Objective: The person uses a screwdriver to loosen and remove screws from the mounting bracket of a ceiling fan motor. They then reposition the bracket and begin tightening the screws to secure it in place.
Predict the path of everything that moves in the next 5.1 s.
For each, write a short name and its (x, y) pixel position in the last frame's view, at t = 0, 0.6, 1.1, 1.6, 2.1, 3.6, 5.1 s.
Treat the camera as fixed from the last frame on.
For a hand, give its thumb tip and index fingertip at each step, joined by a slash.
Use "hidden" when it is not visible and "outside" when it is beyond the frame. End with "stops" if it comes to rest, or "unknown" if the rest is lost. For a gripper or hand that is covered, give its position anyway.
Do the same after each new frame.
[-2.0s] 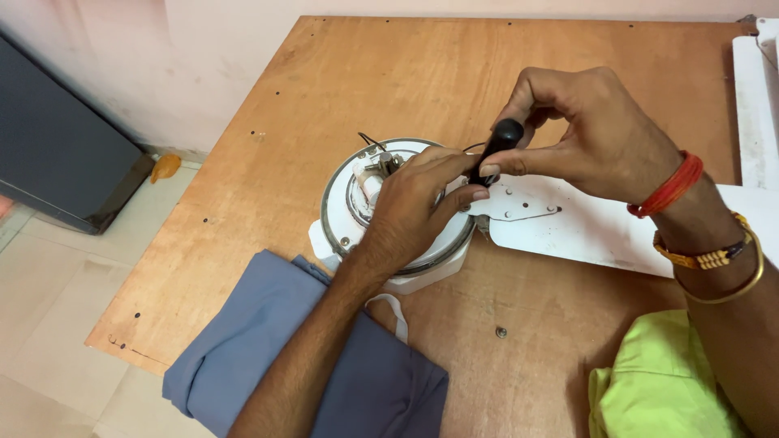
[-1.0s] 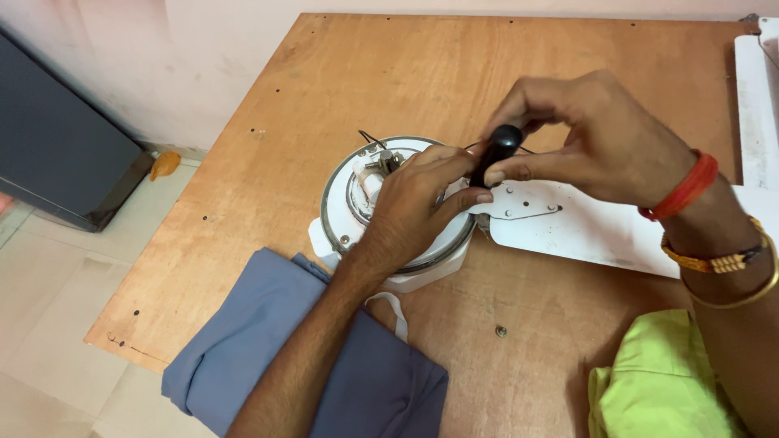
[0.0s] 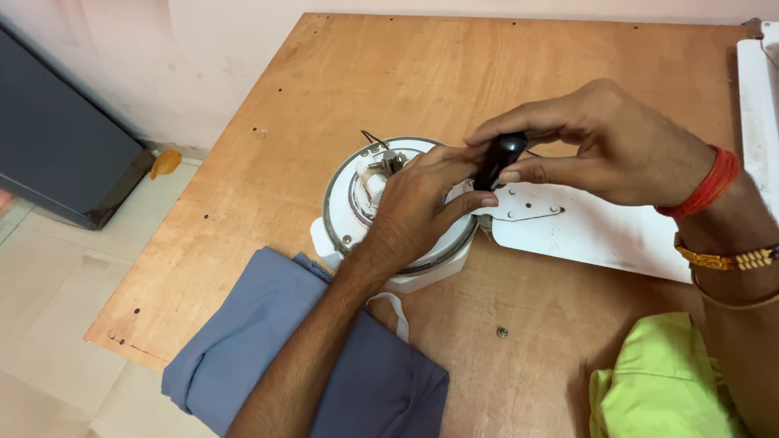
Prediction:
right hand: (513, 177)/(478, 139) (512, 177)/(477, 138) (497, 177)/(502, 138) (498, 177)/(514, 139) (510, 177)/(495, 140) (501, 175)/(503, 137) (501, 175)/(474, 139)

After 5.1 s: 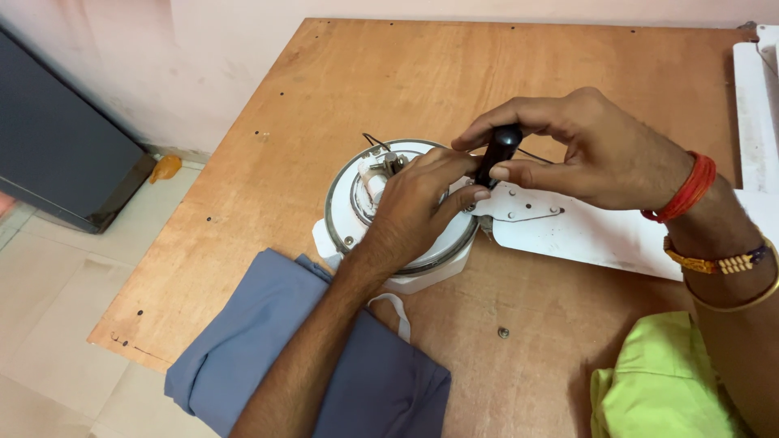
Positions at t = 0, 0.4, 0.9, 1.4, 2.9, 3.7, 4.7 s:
right hand: (498, 177)/(471, 142) (497, 179)/(501, 143) (508, 175)/(481, 132) (510, 186)/(486, 146) (502, 174)/(494, 136) (496, 177)/(502, 140) (498, 181)/(502, 143)

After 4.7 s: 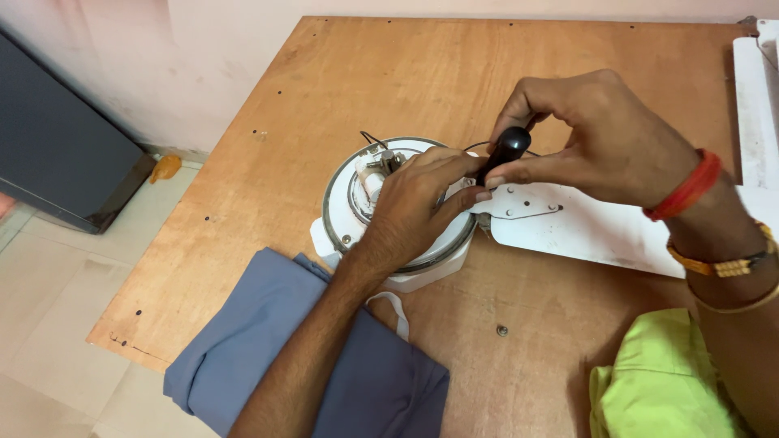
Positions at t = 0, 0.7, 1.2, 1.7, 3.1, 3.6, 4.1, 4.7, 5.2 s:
left hand: (487, 197)/(483, 167) (488, 196)/(483, 163) (488, 195)/(480, 165) (488, 198)/(473, 171) (489, 188)/(476, 153) (492, 187)/(478, 155) (494, 182)/(481, 151) (489, 176)/(487, 133) (498, 185)/(483, 148)
right hand: (497, 180)/(501, 141) (492, 177)/(501, 141) (501, 176)/(480, 149) (502, 176)/(481, 150) (496, 172)/(477, 136) (494, 169)/(483, 128) (489, 164)/(484, 121) (492, 161)/(474, 124) (486, 163)/(471, 134)

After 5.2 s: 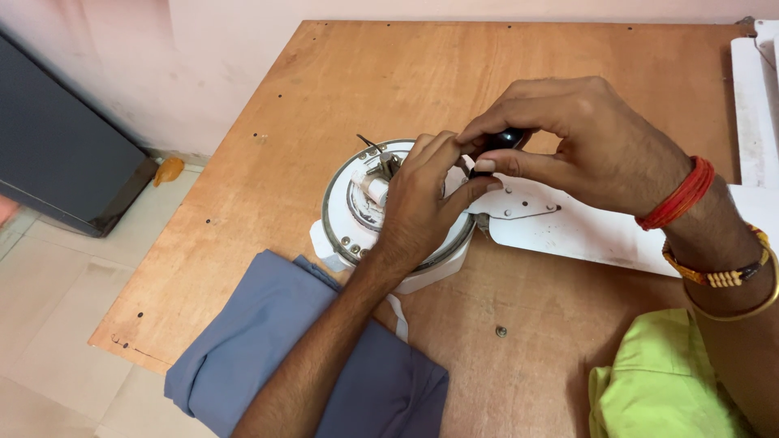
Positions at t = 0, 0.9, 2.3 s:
right hand: (483, 164)/(468, 135) (485, 167)/(475, 117) (476, 180)/(471, 138)

